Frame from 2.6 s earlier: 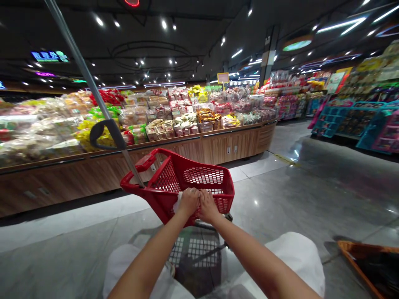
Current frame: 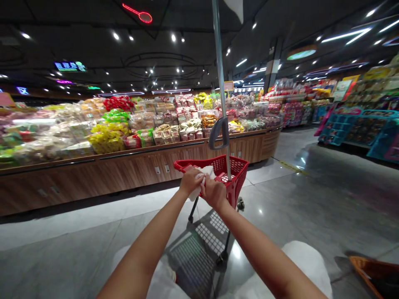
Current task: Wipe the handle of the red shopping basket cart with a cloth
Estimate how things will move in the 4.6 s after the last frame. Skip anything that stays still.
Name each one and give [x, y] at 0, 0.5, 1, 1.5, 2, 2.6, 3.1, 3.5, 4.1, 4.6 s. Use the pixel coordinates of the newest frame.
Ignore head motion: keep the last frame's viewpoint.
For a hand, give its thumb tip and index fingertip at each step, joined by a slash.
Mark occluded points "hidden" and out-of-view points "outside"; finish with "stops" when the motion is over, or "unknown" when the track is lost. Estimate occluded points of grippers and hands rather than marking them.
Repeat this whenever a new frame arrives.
red shopping cart with flag pole: [218, 179] [216, 178] [211, 181] [205, 183] [205, 183] [203, 184] [202, 185] [199, 184] [200, 184] [202, 182]
white cloth: [201, 180] [207, 184] [201, 179] [189, 181] [191, 183] [193, 186] [188, 177] [175, 187] [191, 186] [178, 193]
left hand: [203, 175]/[203, 175] [210, 176]/[210, 176] [204, 173]/[202, 173] [192, 171]/[191, 172] unknown
right hand: [201, 184]/[206, 174] [210, 185]/[211, 180] [217, 181]/[217, 182] [214, 180]/[215, 183] [212, 181]/[212, 183] [212, 181]/[211, 182] [211, 183]/[210, 185] [212, 183]/[211, 185] [209, 183]/[208, 183] [222, 173]/[221, 176]

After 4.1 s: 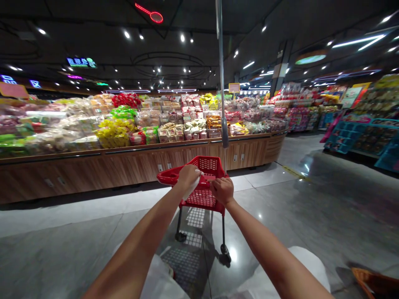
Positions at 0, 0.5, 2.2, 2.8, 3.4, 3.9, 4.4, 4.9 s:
red shopping cart with flag pole: [203, 183] [204, 181] [195, 186] [198, 188] stops
white cloth: [193, 184] [180, 190] [207, 194] [210, 196] [213, 199] [220, 197] [210, 200] [202, 199]
left hand: [201, 171]/[198, 173] [185, 175]/[181, 178] [209, 181]/[210, 185] [211, 186]/[211, 189] [213, 187]/[213, 187] [228, 189]/[225, 185] [215, 187]/[213, 187] [206, 191]/[203, 188]
right hand: [211, 182]/[210, 183] [225, 173]/[224, 177] [218, 187]/[220, 192] [231, 184]/[231, 189] [232, 183]/[232, 187] stops

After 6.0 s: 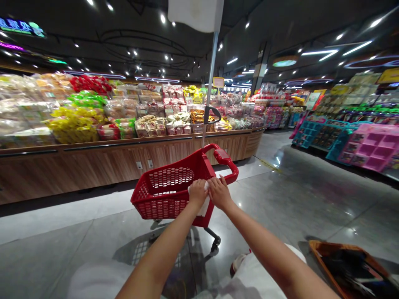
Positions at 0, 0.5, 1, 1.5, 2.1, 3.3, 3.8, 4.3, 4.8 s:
red shopping cart with flag pole: [181, 187] [184, 188] [183, 187] [182, 187] [182, 187] [188, 185] [192, 183] [195, 178] [199, 179]
white cloth: [203, 202] [190, 202] [187, 200] [200, 197] [185, 202] [170, 213] [182, 208] [179, 214] [176, 215]
left hand: [208, 187]/[206, 182] [197, 193]/[192, 190] [190, 194]/[188, 191] [204, 188]/[202, 184] [190, 193]/[188, 190] [173, 207]/[171, 202] [182, 208]/[184, 202] [183, 214]/[184, 207] [181, 211]/[184, 207]
right hand: [210, 187]/[207, 181] [214, 190]/[212, 180] [213, 189]/[210, 179] [209, 191]/[206, 180] [197, 202]/[191, 186] [204, 196]/[201, 183] [199, 206]/[197, 189] [188, 215]/[187, 199] [199, 218]/[201, 209]

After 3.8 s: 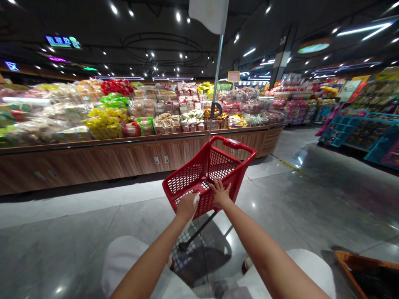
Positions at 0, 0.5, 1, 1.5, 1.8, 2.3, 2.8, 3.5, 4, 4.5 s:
red shopping cart with flag pole: [206, 179] [208, 174] [212, 175] stops
white cloth: [195, 202] [192, 207] [190, 208] [202, 202] [203, 204] [193, 203] [204, 204] [195, 210] [200, 212] [200, 211]
left hand: [196, 201]/[197, 196] [196, 207]/[198, 201] [195, 204]/[197, 200] [208, 201]/[212, 196] [208, 207]/[213, 201] [200, 207]/[198, 200] [204, 209]/[207, 200] [198, 210]/[197, 201] [206, 201]/[207, 196] [207, 210]/[208, 203]
right hand: [212, 201]/[210, 184] [202, 209]/[201, 194] [212, 213]/[214, 204] [215, 209]/[214, 205] [213, 210]/[212, 202] [215, 210]/[213, 206] [217, 209]/[214, 205] [213, 210]/[211, 207] stops

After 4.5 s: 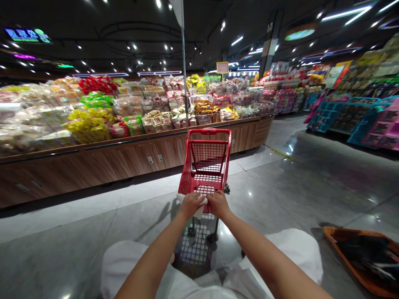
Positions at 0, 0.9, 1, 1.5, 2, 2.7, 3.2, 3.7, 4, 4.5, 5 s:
white cloth: [197, 207] [198, 205] [201, 209] [198, 205] [193, 203] [199, 205] [199, 205] [195, 203] [205, 205] [204, 205] [203, 202]
left hand: [204, 205]/[204, 198] [209, 203]/[206, 199] [212, 203]/[210, 199] [211, 203]/[209, 199] [206, 202]/[206, 198] [211, 202]/[210, 198] [210, 203]/[209, 198] [198, 198]/[200, 192] [212, 201]/[214, 196] [212, 202]/[213, 195] [212, 204]/[211, 196]
right hand: [209, 202]/[208, 201] [212, 203]/[211, 201] [213, 203]/[212, 201] [213, 202]/[212, 201] [217, 202]/[215, 200] [213, 203]/[211, 200] [217, 203]/[215, 200] [219, 202]/[217, 200] [215, 202]/[212, 199] [214, 202]/[213, 199] [219, 202]/[218, 199]

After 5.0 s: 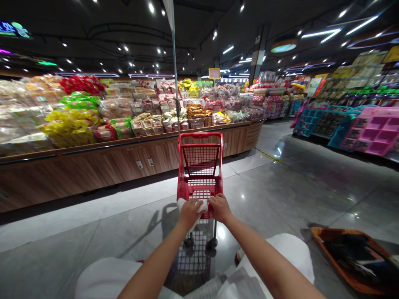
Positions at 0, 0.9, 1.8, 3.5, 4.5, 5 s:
red shopping cart with flag pole: [200, 174] [200, 174] [200, 174] [208, 170] [201, 167] [190, 167]
white cloth: [195, 209] [195, 209] [189, 208] [200, 183] [191, 170] [207, 180]
left hand: [203, 211]/[202, 203] [200, 210]/[201, 205] [195, 208]/[193, 204] [201, 185]/[201, 184] [190, 173]/[194, 170] [210, 182]/[209, 179]
right hand: [211, 208]/[210, 206] [210, 210]/[208, 207] [212, 207]/[210, 203] [218, 196]/[216, 197] [218, 181]/[220, 183] [216, 187]/[214, 180]

